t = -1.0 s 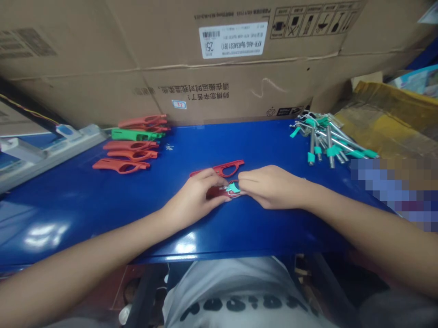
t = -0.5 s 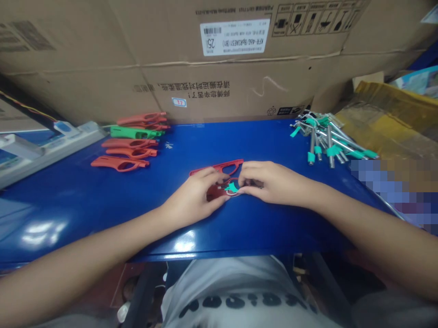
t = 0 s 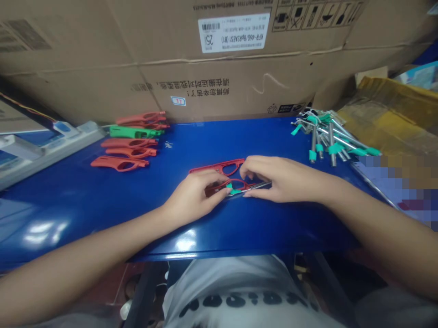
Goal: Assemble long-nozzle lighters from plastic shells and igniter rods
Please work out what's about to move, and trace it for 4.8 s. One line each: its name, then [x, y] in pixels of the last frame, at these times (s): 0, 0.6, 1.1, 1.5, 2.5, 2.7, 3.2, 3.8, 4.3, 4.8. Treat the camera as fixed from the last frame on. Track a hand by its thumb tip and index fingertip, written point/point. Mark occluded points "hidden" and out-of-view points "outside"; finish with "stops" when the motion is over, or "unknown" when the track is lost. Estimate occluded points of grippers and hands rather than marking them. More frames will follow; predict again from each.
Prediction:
left hand: [230, 190]/[233, 184] [229, 190]/[233, 184] [232, 191]/[234, 184] [231, 191]/[234, 183] [232, 194]/[239, 179] [229, 193]/[239, 179] [229, 195]/[238, 183] [225, 197]/[234, 185] stops
right hand: [247, 196]/[247, 183] [256, 186]/[259, 184] [254, 189]/[254, 187] [256, 188]/[255, 187] [253, 188]/[259, 186] [253, 187]/[259, 186] [253, 195]/[262, 193] [256, 188]/[267, 186] [252, 182]/[259, 182] [254, 188]/[252, 188]

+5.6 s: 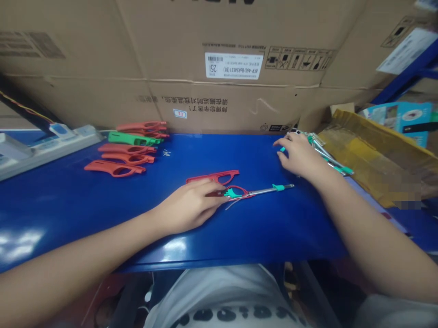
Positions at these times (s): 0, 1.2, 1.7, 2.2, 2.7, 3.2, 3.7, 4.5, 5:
metal igniter rod with green collar: [267, 190] [267, 190] [267, 190] [267, 190] [267, 190] [260, 192] [252, 194] hidden hidden
small white and metal valve piece: hidden hidden hidden hidden [261, 143] [213, 171] [218, 181] [223, 190] [226, 194]
left hand: [218, 206]/[230, 201] [205, 185]/[218, 184] [212, 193]/[220, 190] [214, 204]/[215, 197] [225, 193]/[228, 178] [223, 170]/[222, 173] [226, 180]/[224, 179] [229, 193]/[227, 189] [230, 199]/[230, 193]
right hand: [278, 152]/[273, 147] [297, 142]/[296, 137] [291, 147]/[288, 142] [285, 147]/[287, 148] [255, 149]/[259, 149] [237, 191]/[226, 182] [242, 201]/[237, 200] [235, 195]/[236, 189] [233, 196]/[234, 196]

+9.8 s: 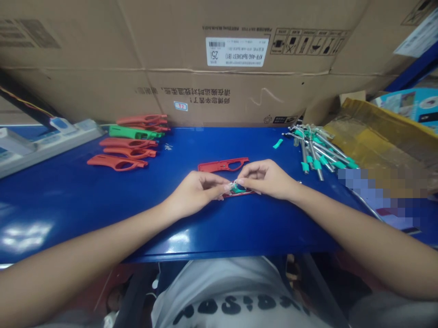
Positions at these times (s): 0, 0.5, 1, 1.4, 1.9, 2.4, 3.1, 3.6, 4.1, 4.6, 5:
red lighter shell half with green trigger: [231, 194] [231, 194] [231, 194] [224, 192] [222, 192] [221, 192] [224, 191] stops
metal igniter rod with green collar: hidden hidden hidden hidden [255, 188] [257, 188] [260, 188] [261, 189] [265, 189] stops
small white and metal valve piece: [231, 186] [230, 185] [223, 188] [221, 193] [221, 195] [221, 194] [221, 194] [227, 192] stops
left hand: [233, 188]/[234, 186] [233, 187]/[233, 187] [225, 192]/[221, 185] [223, 196]/[219, 193] [216, 199]/[218, 196] [215, 198]/[217, 197] [215, 198]/[216, 194] [225, 196]/[233, 193] [225, 195]/[232, 195] [221, 196]/[224, 193] [220, 197]/[220, 197]
right hand: [234, 183]/[238, 185] [234, 181]/[237, 181] [235, 176]/[235, 178] [235, 178]/[235, 180] [238, 188]/[228, 185] [240, 201]/[223, 189] [250, 189]/[251, 192] [255, 189]/[260, 190] [251, 178]/[245, 175] [249, 173]/[249, 173] [249, 174]/[249, 174]

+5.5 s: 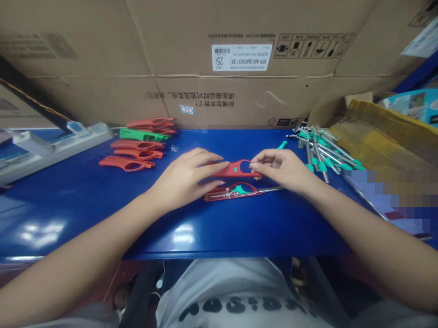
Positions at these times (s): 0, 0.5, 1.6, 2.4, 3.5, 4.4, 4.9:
red lighter shell cover half: [232, 169] [228, 188] [230, 192] [231, 183] stops
left hand: [221, 180]/[229, 166] [220, 198]/[227, 190] [221, 201]/[224, 191] [227, 189]/[225, 188] [228, 192]/[228, 180] [227, 195]/[223, 192] [227, 190]/[226, 183]
right hand: [248, 166]/[252, 167] [241, 195]/[234, 182] [242, 198]/[234, 186] [242, 187]/[245, 185] [247, 176]/[256, 186] [255, 186]/[258, 190] [245, 188]/[248, 184]

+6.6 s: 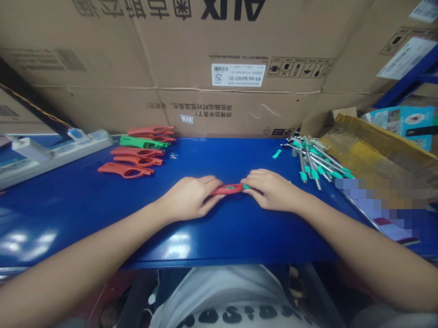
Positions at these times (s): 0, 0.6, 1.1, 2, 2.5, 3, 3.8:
red lighter shell half with green trigger: [222, 190] [223, 185] [225, 187] [225, 188] [228, 186] [232, 186] [231, 184]
red lighter shell cover half: [222, 189] [223, 182] [225, 184] [225, 186] [228, 184] [232, 183] [231, 181]
metal igniter rod with green collar: [250, 188] [258, 181] [259, 181] [273, 183] [273, 175] stops
left hand: [223, 197]/[221, 191] [221, 191]/[216, 184] [222, 194]/[221, 186] [212, 192]/[215, 185] [217, 193]/[219, 186] [225, 194]/[224, 184] [221, 191]/[225, 182]
right hand: [243, 190]/[242, 192] [249, 185]/[249, 187] [249, 186]/[252, 187] [325, 151]/[328, 147] [319, 159]/[318, 156] [322, 144]/[327, 139] [286, 142]/[278, 142]

